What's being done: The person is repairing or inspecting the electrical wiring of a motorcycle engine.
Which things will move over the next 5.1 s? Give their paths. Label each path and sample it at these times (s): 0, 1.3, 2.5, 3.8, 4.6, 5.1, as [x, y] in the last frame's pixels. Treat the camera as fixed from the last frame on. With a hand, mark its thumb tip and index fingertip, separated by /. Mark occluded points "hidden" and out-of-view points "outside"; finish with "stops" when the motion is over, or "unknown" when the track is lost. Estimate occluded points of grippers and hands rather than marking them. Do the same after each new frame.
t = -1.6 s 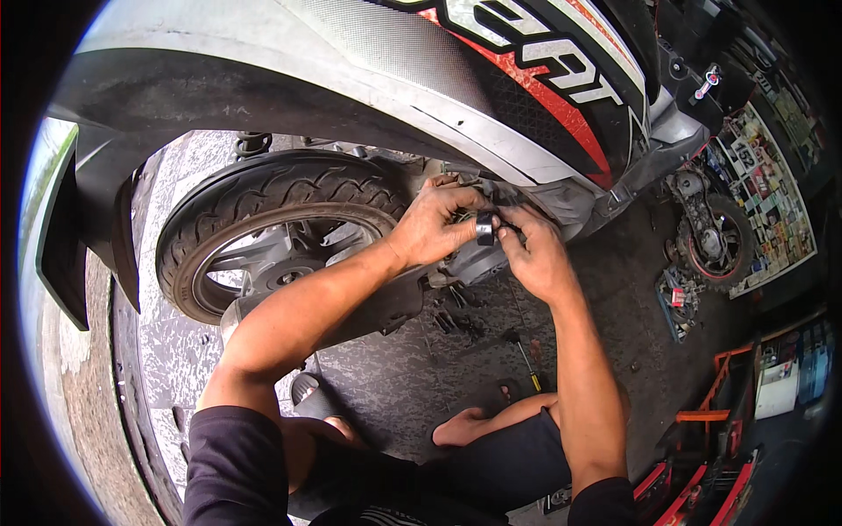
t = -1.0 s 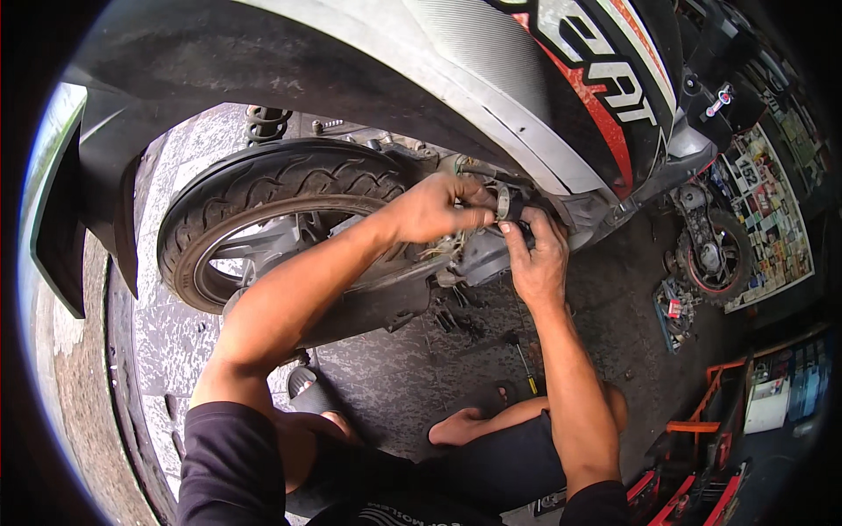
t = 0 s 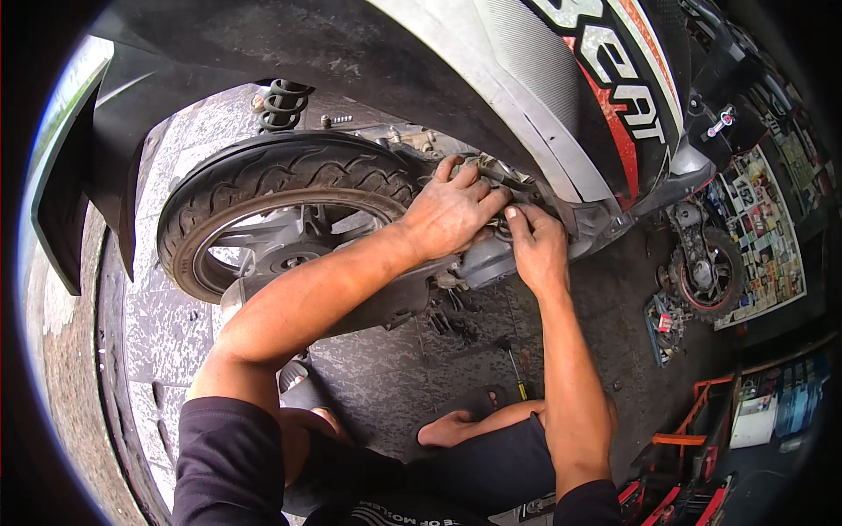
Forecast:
roll of black electrical tape: hidden [522, 235] hidden [499, 242] [511, 243] [508, 231]
wiring harness with coloured wires: [505, 224] [486, 229] [478, 219] [484, 241] stops
left hand: [486, 229]/[501, 194] [451, 171]/[467, 169] [449, 186]/[453, 187] [508, 250]/[506, 250] [496, 254]/[505, 243] [507, 238]/[515, 233]
right hand: [509, 212]/[512, 212] [513, 237]/[512, 219] [500, 235]/[495, 221] [517, 237]/[511, 227] [514, 262]/[512, 230] [513, 248]/[513, 218]

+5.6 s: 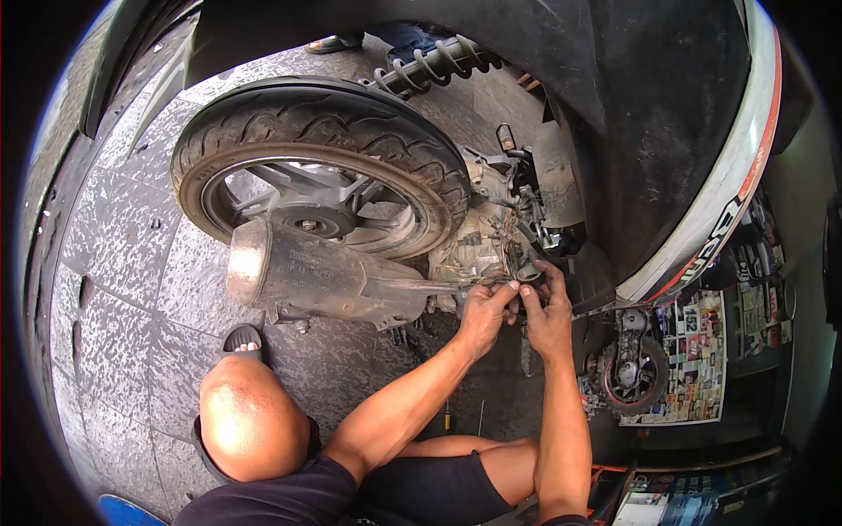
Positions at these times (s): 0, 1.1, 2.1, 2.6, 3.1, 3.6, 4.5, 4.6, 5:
roll of black electrical tape: [528, 274] [531, 263] [525, 261] [523, 266] [510, 278] [521, 262] [508, 278] [505, 279] [498, 283]
wiring harness with coloured wires: [505, 274] [503, 272] [498, 268] [506, 265] [500, 265] [501, 252] [507, 267] stops
left hand: [516, 281]/[519, 289] [517, 281]/[514, 262] [512, 278]/[514, 263] [516, 269]/[511, 263] [508, 273]/[505, 270] [504, 270]/[509, 261] [512, 283]/[507, 269] [508, 282]/[504, 274] [496, 279]/[506, 277]
right hand: [525, 289]/[536, 267] [536, 270]/[542, 253] [544, 259]/[532, 250] [542, 272]/[541, 253] [531, 299]/[545, 275] [522, 277]/[534, 250] [528, 267]/[529, 259] [529, 275]/[529, 263] [524, 281]/[528, 276]

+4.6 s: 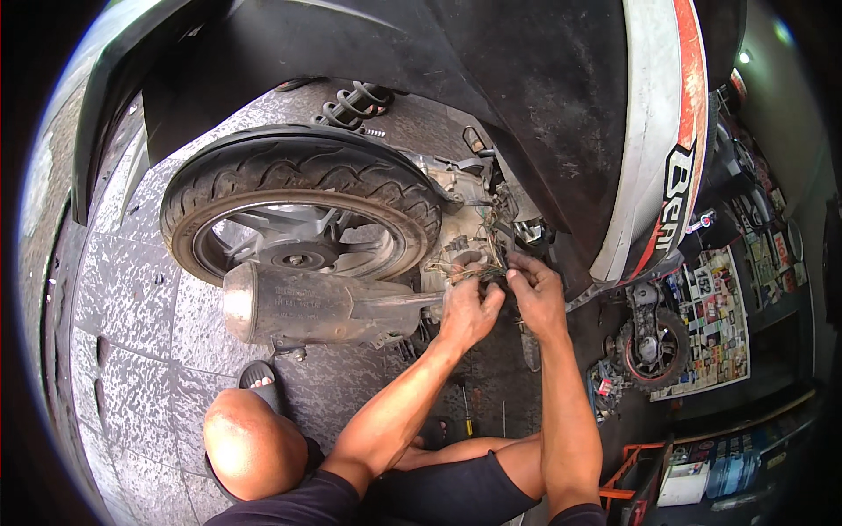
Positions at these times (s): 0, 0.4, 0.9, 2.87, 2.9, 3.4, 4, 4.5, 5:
roll of black electrical tape: [489, 279] [483, 284] [482, 287] [534, 274] [532, 271] [525, 267] stops
wiring harness with coloured wires: [488, 267] [491, 270] [497, 269] [509, 256] [506, 254] stops
left hand: [493, 281]/[489, 273] [479, 281]/[490, 277] [487, 304]/[484, 301] [492, 180]/[509, 204] [483, 184]/[501, 205] [450, 234]/[458, 238] [467, 209]/[465, 199] [469, 244]/[456, 210] [461, 256]/[455, 208]
right hand: [513, 270]/[512, 258] [509, 277]/[512, 271] [511, 276]/[517, 272] [533, 279]/[538, 259] [529, 277]/[534, 257] [523, 274]/[528, 252] stops

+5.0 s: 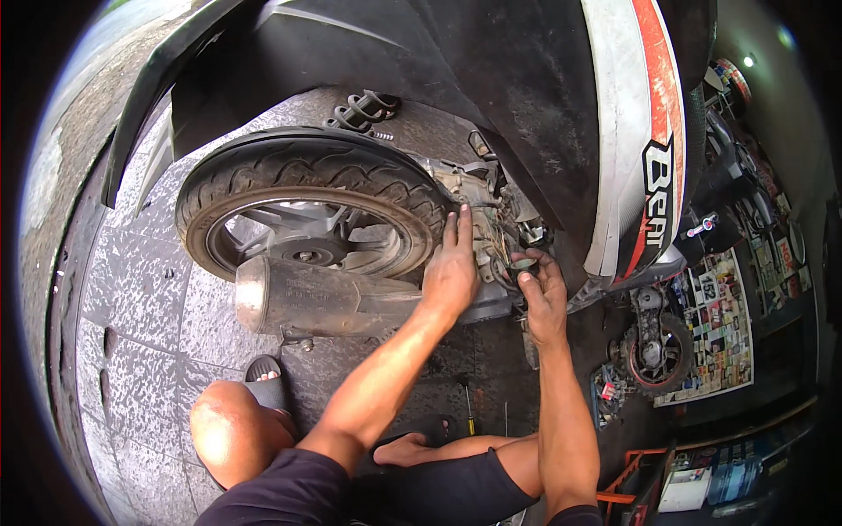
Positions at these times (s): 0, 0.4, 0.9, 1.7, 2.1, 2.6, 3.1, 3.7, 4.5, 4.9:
roll of black electrical tape: [525, 266] [519, 268] [509, 264] hidden hidden hidden [495, 270] [511, 262] [510, 262] [499, 263]
wiring harness with coloured wires: [504, 256] [494, 253] [488, 251] [496, 241] [493, 247] [499, 243] [493, 241] [496, 235] [492, 242] [496, 243]
left hand: [466, 256]/[460, 210] [497, 265]/[504, 264] [490, 261]/[494, 261] [497, 264]/[488, 248] [498, 272]/[483, 267] [490, 273]/[488, 270] [486, 270]/[479, 263] [496, 265]/[499, 258] [494, 261]/[498, 265] [490, 260]/[495, 253]
right hand: [523, 271]/[527, 250] [518, 276]/[520, 252] [510, 268]/[511, 249] [513, 247]/[517, 239] [506, 263]/[509, 251] [510, 265]/[515, 254] [506, 277]/[504, 253] [516, 264]/[516, 246] [506, 259]/[513, 246] [508, 247]/[513, 240]

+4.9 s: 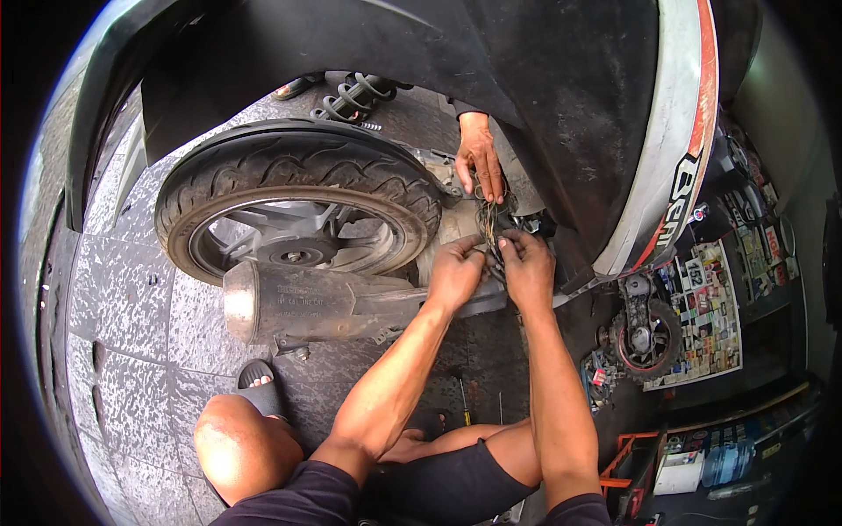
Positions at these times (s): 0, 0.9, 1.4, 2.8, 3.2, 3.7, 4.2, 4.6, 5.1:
roll of black electrical tape: [496, 256] [473, 258] [477, 260] [509, 239] [477, 251] [469, 247] [467, 243] [471, 241] [488, 229]
wiring harness with coloured wires: [492, 237] [489, 239] [487, 234] [485, 225] [487, 230] [484, 231] [484, 228] [485, 221] [489, 211]
left hand: [487, 254]/[491, 247] [476, 270]/[470, 257] [487, 270]/[472, 264] [491, 239]/[494, 249] [483, 248]/[478, 239] [476, 251]/[464, 227] [473, 247]/[455, 239] [476, 243]/[461, 238] [469, 236]/[482, 238]
right hand: [505, 240]/[509, 233] [510, 261]/[506, 235] [494, 263]/[501, 238] [495, 244]/[505, 226] [498, 235]/[501, 231] [492, 238]/[498, 240] [486, 249]/[490, 242] [485, 241]/[487, 222] [495, 226]/[491, 216]

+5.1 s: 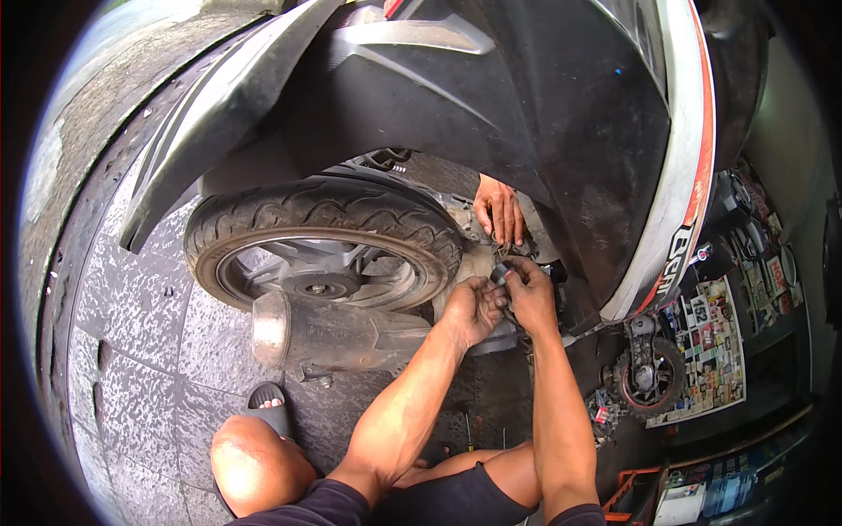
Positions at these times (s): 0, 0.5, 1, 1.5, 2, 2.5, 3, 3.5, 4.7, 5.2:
roll of black electrical tape: [501, 274] [513, 276] [496, 282] [480, 288] [478, 276] [478, 278] [484, 276] [484, 278] [493, 282] hidden
left hand: [482, 280]/[494, 282] [498, 277]/[503, 285] [491, 278]/[497, 283] [485, 295]/[477, 280] [476, 274]/[469, 281] [494, 281]/[482, 271] [497, 286]/[471, 255] [493, 287]/[495, 279] [492, 265]/[495, 276] [491, 273]/[481, 263]
right hand: [508, 271]/[504, 261] [519, 276]/[515, 265] [508, 276]/[510, 273] [497, 277]/[499, 273] [491, 290]/[502, 282] [498, 304]/[499, 287] [495, 282]/[500, 261] [494, 277]/[500, 283] [509, 278]/[521, 268] [527, 295]/[536, 295]

